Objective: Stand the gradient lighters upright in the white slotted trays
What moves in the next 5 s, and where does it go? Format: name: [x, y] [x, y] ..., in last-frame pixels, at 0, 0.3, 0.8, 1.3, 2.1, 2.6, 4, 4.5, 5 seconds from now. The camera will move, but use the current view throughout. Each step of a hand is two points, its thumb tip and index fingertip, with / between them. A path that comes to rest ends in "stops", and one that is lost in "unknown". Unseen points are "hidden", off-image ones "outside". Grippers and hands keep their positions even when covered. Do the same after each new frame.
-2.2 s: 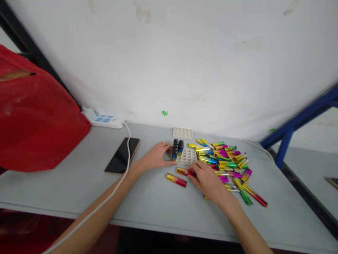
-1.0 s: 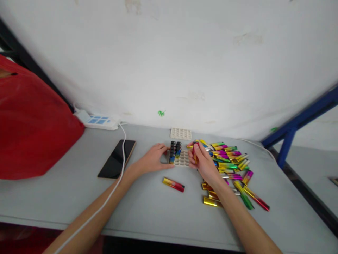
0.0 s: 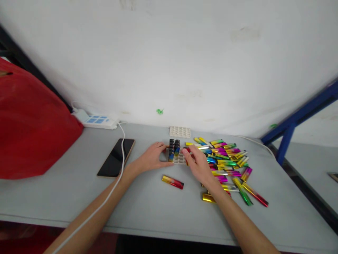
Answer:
red and gold lighter: [187, 155] [184, 152] [179, 153] [178, 154] [176, 152] stops
red and gold lighter: [173, 182] [173, 182] [173, 182] [173, 182] [181, 155] [189, 154] [186, 161] [180, 159] [174, 159]
right hand: [183, 149]/[185, 158] [183, 151]/[184, 157] [176, 155]/[178, 154] [177, 157]/[180, 157] [179, 160]/[177, 155] [185, 151]/[187, 152] [179, 156]/[183, 163] [177, 160]/[177, 159] [183, 153]/[186, 160]

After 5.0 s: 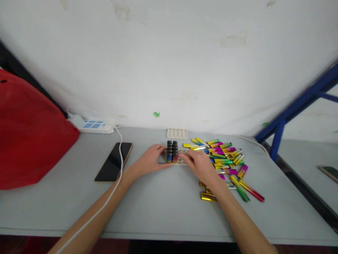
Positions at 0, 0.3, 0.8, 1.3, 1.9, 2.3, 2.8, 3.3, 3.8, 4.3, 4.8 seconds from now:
silver and gold lighter: hidden [198, 149] [198, 148] [192, 144] [195, 149] [195, 150] [186, 153] [180, 150] stops
right hand: [181, 154]/[185, 161] [201, 148]/[198, 148] [199, 148]/[198, 148] [195, 140]/[193, 137] [185, 145]/[192, 159] [186, 148]/[194, 160] [183, 149]/[186, 157] [179, 152]/[181, 155] [193, 147]/[189, 143] [194, 144]/[191, 141] [194, 140]/[191, 144]

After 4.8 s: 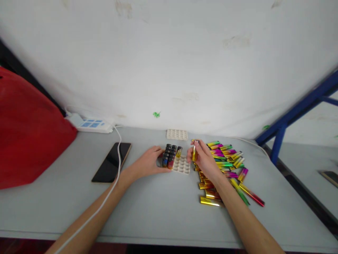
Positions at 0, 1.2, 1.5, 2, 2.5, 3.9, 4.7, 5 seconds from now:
silver and gold lighter: [194, 152] [187, 158] [182, 156] [178, 154] stops
blue and gold lighter: [198, 145] [198, 145] [198, 145] [198, 145] [198, 144] [197, 153] [190, 154] [185, 161]
right hand: [194, 142]/[192, 146] [185, 153]/[187, 157] [181, 154]/[182, 157] [178, 155]/[179, 157] [201, 144]/[199, 144] [195, 139]/[196, 158] [189, 148]/[183, 154] [181, 156]/[184, 161]

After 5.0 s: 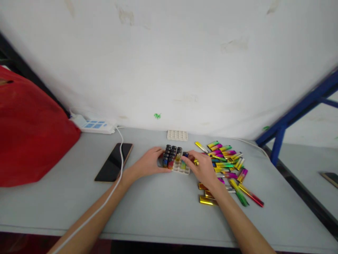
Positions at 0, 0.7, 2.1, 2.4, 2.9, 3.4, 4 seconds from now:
blue and gold lighter: [184, 160] [178, 157] stops
silver and gold lighter: [201, 147] [201, 147] [198, 150] [195, 153] [194, 151] [186, 164] [180, 161]
right hand: [181, 156]/[184, 160] [176, 159]/[179, 160] [198, 142]/[195, 145] [190, 144]/[193, 158] [187, 148]/[193, 160] [181, 158]/[189, 169] [173, 164]/[181, 167]

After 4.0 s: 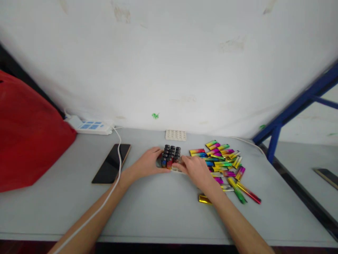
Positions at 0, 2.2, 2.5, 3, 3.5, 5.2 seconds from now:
red and gold lighter: [197, 151] [193, 152] [189, 161] [178, 161] [175, 165] [175, 165]
right hand: [172, 164]/[180, 167] [188, 146]/[189, 157] [184, 155]/[192, 164] [174, 164]/[179, 166] [200, 156]/[198, 154] unknown

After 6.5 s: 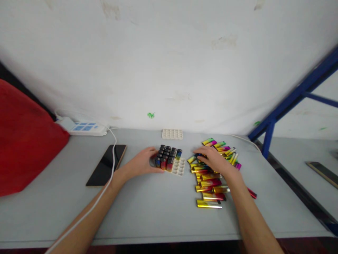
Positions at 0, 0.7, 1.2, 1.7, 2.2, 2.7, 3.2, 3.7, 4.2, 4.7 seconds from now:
blue and gold lighter: [194, 157] [195, 148] [195, 149] [188, 152] [182, 155] [178, 157] stops
green and gold lighter: [208, 141] [208, 141] [208, 141] [208, 141] [208, 141] [208, 141] [207, 142] [202, 143] [198, 141] [189, 150]
right hand: [198, 156]/[192, 154] [195, 141]/[193, 145] [187, 143]/[194, 155] unknown

